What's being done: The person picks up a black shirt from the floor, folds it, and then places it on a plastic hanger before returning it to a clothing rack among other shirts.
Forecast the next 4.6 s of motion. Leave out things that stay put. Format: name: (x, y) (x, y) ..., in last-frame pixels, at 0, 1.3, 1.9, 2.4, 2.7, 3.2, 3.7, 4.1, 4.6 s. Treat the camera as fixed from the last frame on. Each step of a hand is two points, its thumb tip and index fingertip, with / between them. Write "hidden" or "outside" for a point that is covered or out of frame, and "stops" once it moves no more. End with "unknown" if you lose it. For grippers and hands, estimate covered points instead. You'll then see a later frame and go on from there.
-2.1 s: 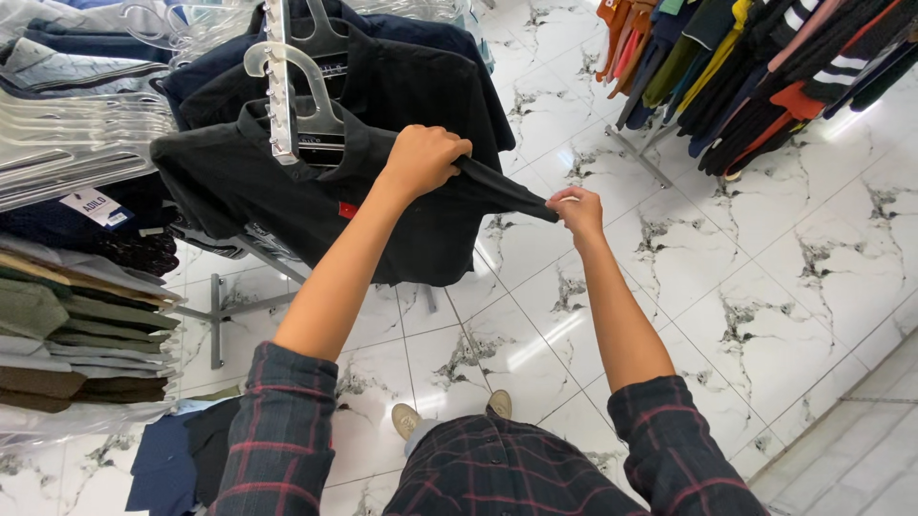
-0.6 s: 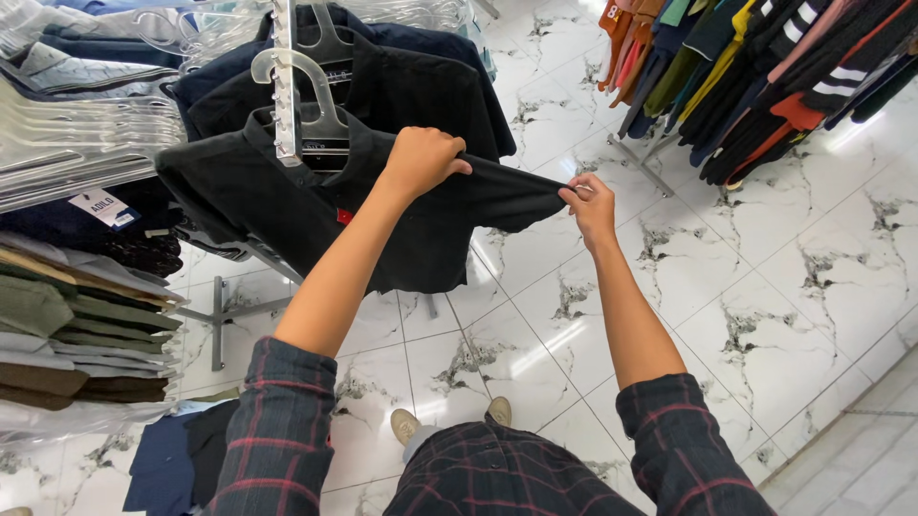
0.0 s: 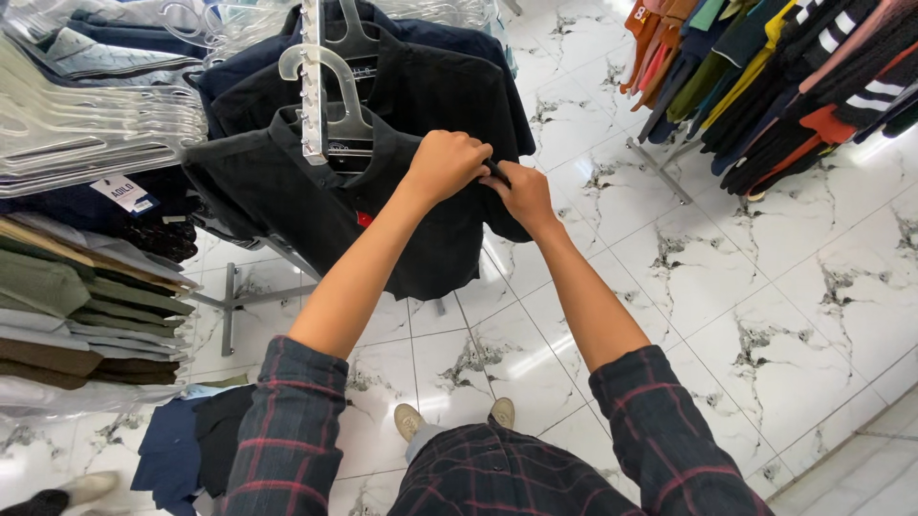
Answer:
black short-sleeved shirt with red tag on a hanger: (359, 218) (362, 196) (358, 202) (356, 202) (354, 201) (367, 206) (358, 211) (402, 203) (385, 202)
left hand: (483, 170)/(487, 150) (251, 208)/(215, 201) (244, 216)/(239, 209) (250, 209)/(248, 205) (257, 215)/(247, 205) (221, 200)/(227, 196) (207, 222)/(195, 227) (307, 283)/(306, 283) (309, 209)/(303, 208)
right hand: (485, 179)/(497, 176) (286, 214)/(283, 213) (252, 185)/(240, 174) (243, 183)/(237, 180) (242, 187)/(239, 183) (247, 181)/(250, 177) (242, 179)/(242, 173) (431, 230)/(428, 231) (499, 191)/(513, 184)

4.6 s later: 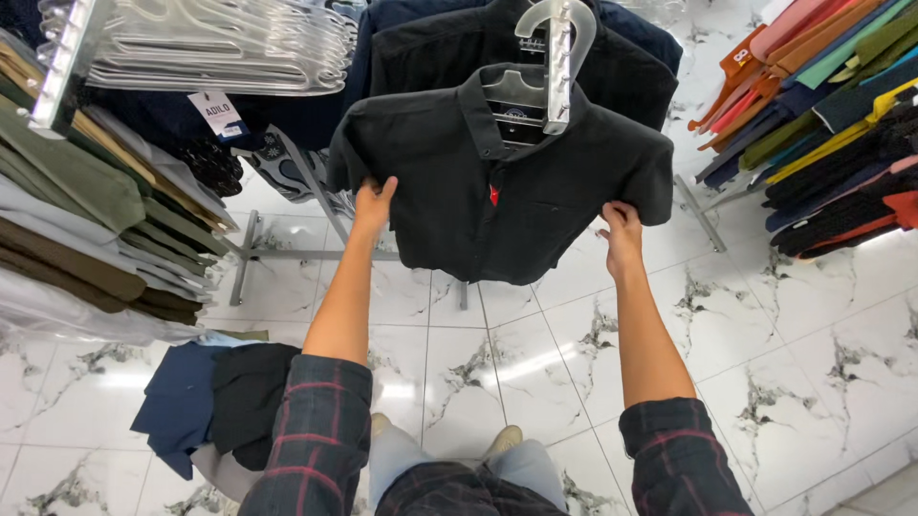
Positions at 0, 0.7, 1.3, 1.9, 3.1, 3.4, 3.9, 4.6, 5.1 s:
black short-sleeved shirt with red tag on a hanger: (495, 189) (515, 194) (505, 192) (498, 207) (506, 192) (506, 192) (506, 192) (567, 181) (584, 151)
left hand: (395, 178)/(383, 175) (394, 200)/(380, 198) (403, 223)/(390, 207) (400, 242)/(391, 231) (396, 297)/(379, 276) (403, 413)/(401, 422) (464, 324)/(464, 335) (560, 34)/outside outside
right hand: (602, 205)/(613, 200) (606, 223)/(610, 219) (570, 253)/(583, 234) (562, 276)/(572, 263) (558, 327)/(577, 319) (594, 304)/(588, 306) (667, 101)/(673, 74) (603, 87)/(593, 77) (626, 22)/(610, 7)

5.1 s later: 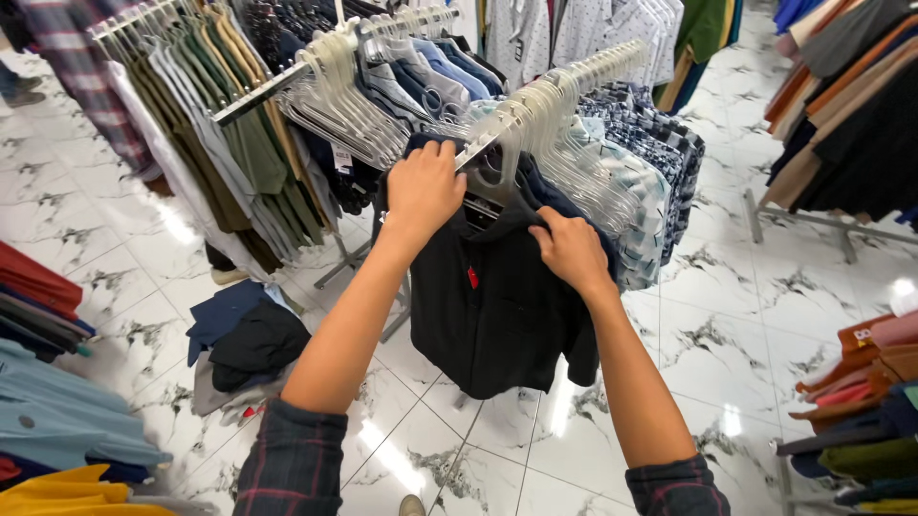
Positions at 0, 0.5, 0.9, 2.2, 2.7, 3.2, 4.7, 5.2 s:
black short-sleeved shirt with red tag on a hanger: (488, 298) (498, 288) (500, 283) (482, 296) stops
clear plastic hanger: hidden hidden hidden (559, 167) (599, 206) (744, 470) (458, 267) (475, 268)
left hand: (461, 179)/(449, 158) (464, 165)/(461, 143) (467, 152)/(468, 142) unknown
right hand: (533, 230)/(535, 218) (531, 210)/(534, 203) (520, 221)/(533, 208) (607, 185)/(611, 180) (683, 239)/(687, 234) outside (508, 298)/(506, 294) (514, 348)/(527, 345)

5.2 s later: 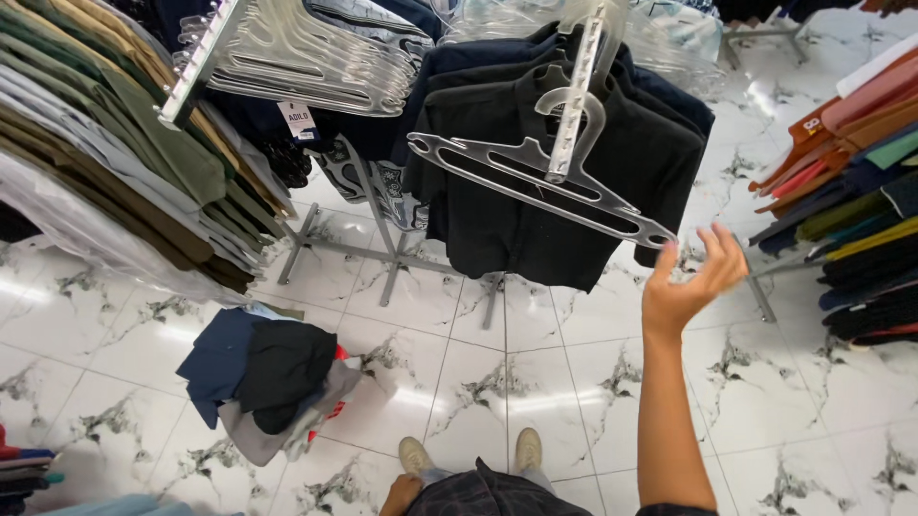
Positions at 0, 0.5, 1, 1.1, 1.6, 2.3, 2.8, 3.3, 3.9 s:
loose black shirt: (285, 370) (285, 370) (285, 370) (285, 370) (284, 368) (289, 337) (380, 308) (462, 326) (465, 316)
left hand: (427, 477)/(423, 479) (366, 485)/(368, 490) (366, 480)/(372, 482) (365, 486)/(369, 488) (270, 398)/(245, 420) (280, 338)/(290, 338) (370, 290)/(372, 284) (426, 314)/(419, 280) (435, 254)/(438, 250)
right hand: (677, 240)/(697, 231) (471, 470)/(466, 469) (444, 394)/(447, 399) (416, 395)/(413, 403) (297, 399)/(326, 384) (280, 369)/(300, 328) (381, 300)/(383, 294) (503, 304)/(503, 304) (502, 285)/(503, 287)

